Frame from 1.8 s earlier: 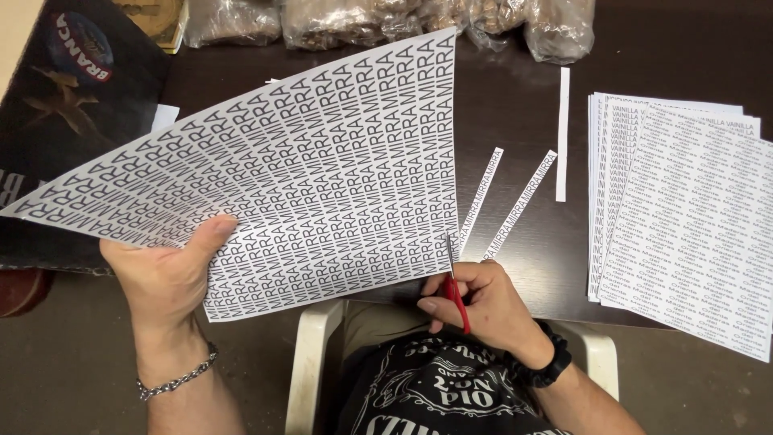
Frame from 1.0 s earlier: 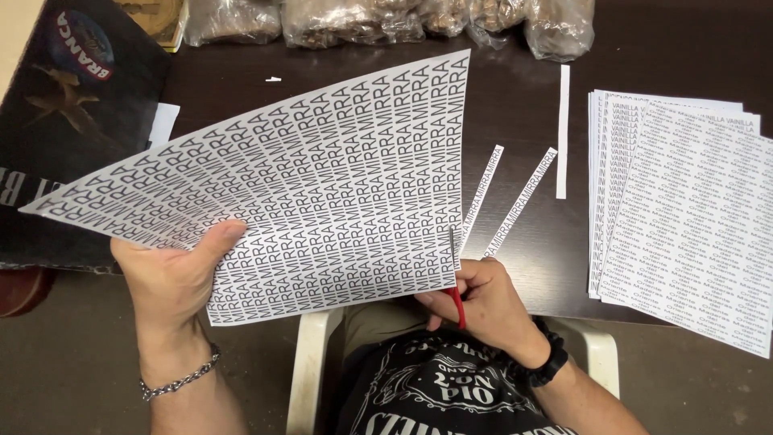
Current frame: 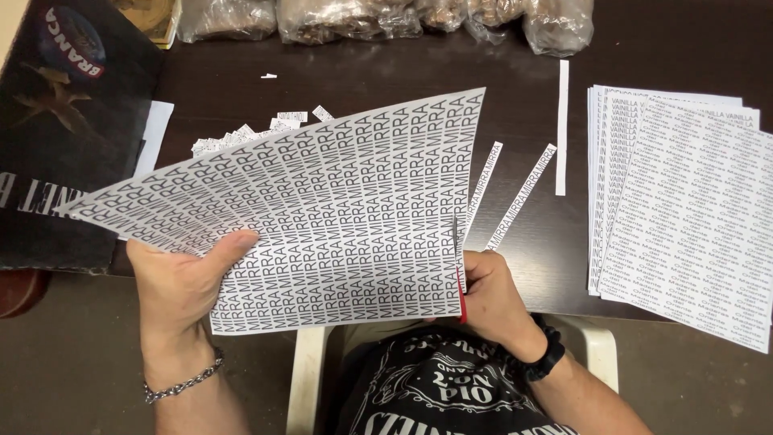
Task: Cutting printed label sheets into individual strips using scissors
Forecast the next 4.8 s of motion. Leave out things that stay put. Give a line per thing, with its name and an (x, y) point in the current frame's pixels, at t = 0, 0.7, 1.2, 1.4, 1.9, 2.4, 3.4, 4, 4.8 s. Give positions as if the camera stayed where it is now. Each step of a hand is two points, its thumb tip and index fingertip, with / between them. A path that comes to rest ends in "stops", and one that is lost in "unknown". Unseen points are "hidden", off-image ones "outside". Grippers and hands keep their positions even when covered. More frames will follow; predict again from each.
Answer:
MIRRA printed label sheet: (324, 221) (330, 232) (334, 240) (335, 240) (342, 250) (345, 260) (350, 267) (350, 266) (270, 145)
red-handled scissors: (461, 275) (466, 272) (468, 267) (467, 270) (475, 267) (480, 258) (484, 250) (485, 237) (448, 280)
left hand: (254, 229)/(215, 230) (263, 237)/(202, 292) (266, 242)/(203, 293) (266, 241)/(202, 294) (271, 256)/(244, 251) (279, 259)/(255, 225) (292, 267)/(269, 231) (295, 259)/(268, 226) (220, 184)/(175, 154)
right hand: (413, 311)/(415, 284) (416, 290)/(416, 273) (419, 286)/(421, 271) (419, 282)/(419, 267) (415, 277)/(429, 272) (422, 270)/(440, 267) (432, 266)/(443, 257) (433, 248)/(443, 233) (423, 318)/(423, 304)

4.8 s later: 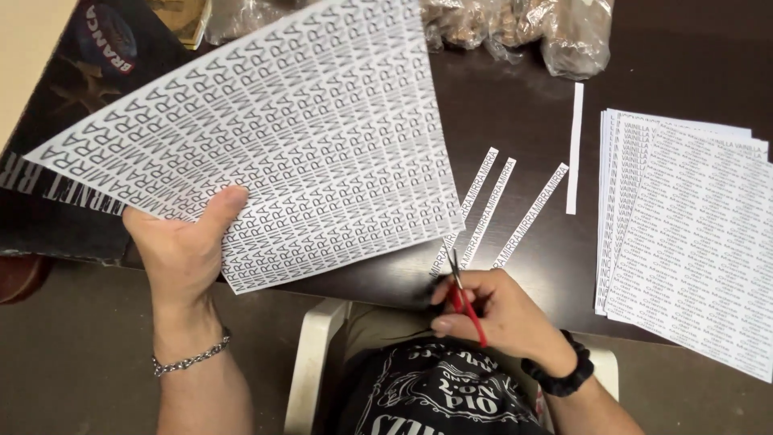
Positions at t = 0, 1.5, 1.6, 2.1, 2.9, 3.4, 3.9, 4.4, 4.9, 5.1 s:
MIRRA printed label sheet: (296, 147) (315, 177) (319, 179) (320, 179) (333, 199) (337, 209) (342, 218) (349, 230) (354, 233) (360, 234)
red-handled scissors: (459, 290) (458, 283) (459, 282) (459, 282) (464, 281) (466, 278) (468, 274) (471, 275) stops
left hand: (246, 182)/(205, 151) (265, 201)/(229, 171) (269, 203)/(233, 177) (271, 204)/(240, 198) (283, 220)/(243, 192) (291, 225)/(257, 192) (296, 231)/(262, 181) (298, 244)/(264, 191) (308, 250)/(278, 197) (308, 253)/(278, 199)
right hand: (433, 326)/(433, 312) (424, 304)/(431, 309) (426, 301)/(431, 306) (425, 297)/(439, 313) (427, 297)/(426, 297) (428, 297)/(426, 292) (422, 301)/(431, 292) (422, 297)/(431, 284) (429, 295)/(435, 277) (432, 292)/(439, 272)

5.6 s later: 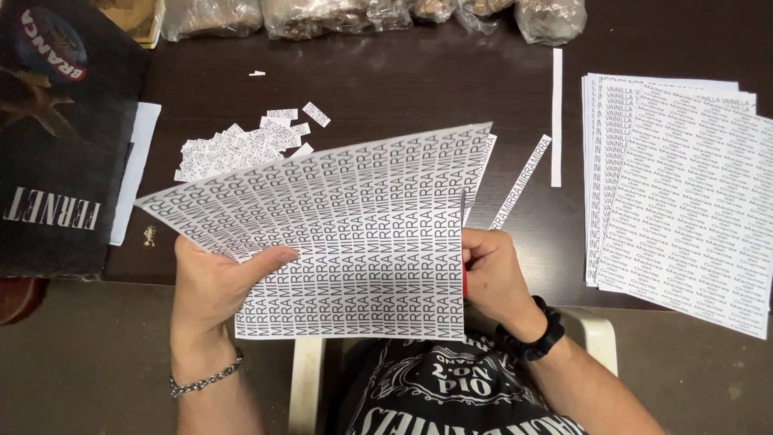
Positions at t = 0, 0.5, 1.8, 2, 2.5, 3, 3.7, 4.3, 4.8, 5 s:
MIRRA printed label sheet: (342, 236) (346, 244) (355, 259) (354, 260) (322, 204) (268, 149) (280, 158) (276, 161) stops
red-handled scissors: (465, 251) (469, 247) (479, 237) (480, 236) (493, 201) (439, 272) stops
left hand: (290, 254)/(260, 206) (296, 263)/(268, 214) (310, 271)/(291, 221) (310, 271)/(292, 223) (292, 227)/(266, 211) (231, 190)/(191, 184) (224, 220)/(179, 187) (231, 210)/(187, 192) (237, 201)/(186, 211) (239, 201)/(189, 180)
right hand: (420, 270)/(425, 255) (421, 267)/(428, 253) (431, 254)/(440, 244) (429, 251)/(439, 239) (448, 216)/(452, 213) (410, 307)/(414, 294) (411, 306)/(411, 289) (411, 307)/(412, 293) (408, 294)/(416, 298) (409, 292)/(415, 297)

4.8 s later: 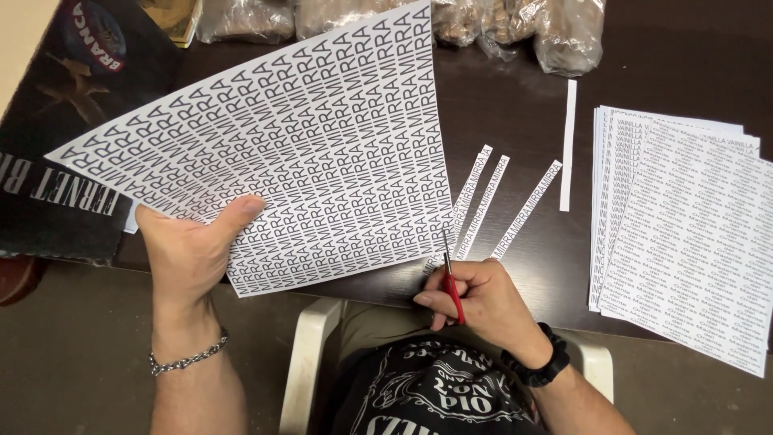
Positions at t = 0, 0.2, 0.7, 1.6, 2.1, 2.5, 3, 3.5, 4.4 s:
MIRRA printed label sheet: (297, 157) (298, 159) (316, 175) (328, 192) (335, 203) (342, 210) (348, 215) (349, 217) (358, 240)
red-handled scissors: (449, 277) (450, 277) (453, 275) (456, 274) (458, 271) (463, 269) (464, 269) (463, 268) (471, 259)
left hand: (259, 194)/(210, 199) (262, 194)/(216, 170) (274, 198)/(218, 147) (284, 211)/(245, 169) (285, 227)/(216, 260) (291, 231)/(228, 257) (296, 234)/(238, 253) (300, 237)/(248, 250) (312, 246)/(270, 249)
right hand: (416, 299)/(423, 305) (417, 298)/(423, 303) (419, 294)/(423, 297) (420, 293)/(427, 298) (419, 297)/(422, 289) (415, 295)/(419, 276) (418, 292)/(423, 270) (427, 288)/(429, 269) (425, 276)/(433, 266)

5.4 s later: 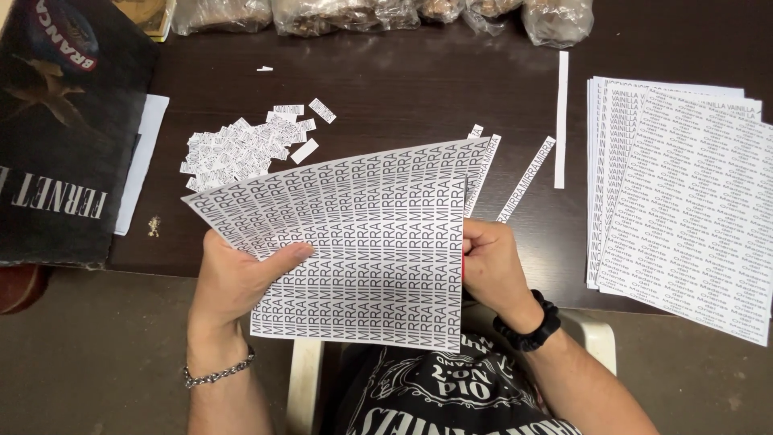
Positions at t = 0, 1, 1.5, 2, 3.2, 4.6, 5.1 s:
MIRRA printed label sheet: (350, 244) (359, 253) (348, 235) (246, 139) (266, 153) (264, 156) (282, 168)
red-handled scissors: (465, 239) (472, 225) (467, 208) (434, 264) (425, 262) stops
left hand: (304, 249)/(274, 242) (318, 255)/(301, 238) (315, 245)/(301, 225) (228, 192)/(186, 168) (236, 200)/(196, 172) (240, 206)/(203, 173) (248, 211)/(210, 177)
right hand: (432, 253)/(435, 240) (432, 237)/(440, 226) (436, 218)/(442, 217) (412, 298)/(408, 275) (397, 295)/(396, 281) (394, 289)/(401, 290) (394, 288)/(399, 287)

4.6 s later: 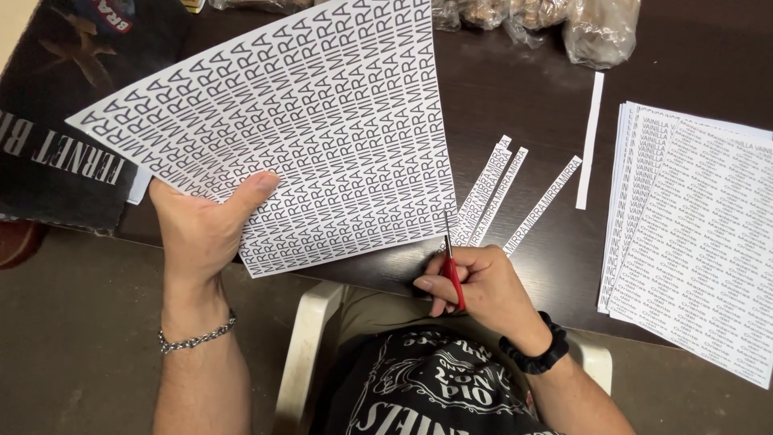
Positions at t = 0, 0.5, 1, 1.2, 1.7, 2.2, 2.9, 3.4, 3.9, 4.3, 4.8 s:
MIRRA printed label sheet: (302, 137) (318, 151) (327, 164) (330, 167) (340, 184) (341, 188) (351, 203) (357, 213) (362, 219) (368, 231) (371, 241)
red-handled scissors: (451, 262) (454, 261) (456, 261) (457, 259) (461, 259) (460, 257) (469, 255) (470, 255) (471, 250) (477, 246) (482, 242)
left hand: (272, 184)/(239, 147) (279, 191)/(245, 151) (279, 192)/(246, 150) (285, 199)/(255, 158) (287, 199)/(260, 160) (303, 212)/(278, 177) unknown
right hand: (416, 286)/(422, 288) (416, 286)/(421, 285) (421, 284)/(425, 283) (423, 282)/(427, 282) (421, 287)/(422, 276) (420, 287)/(423, 273) (421, 280)/(427, 259) (423, 278)/(429, 260) (436, 273)/(438, 257) (437, 266)/(441, 251) (432, 260)/(439, 248)

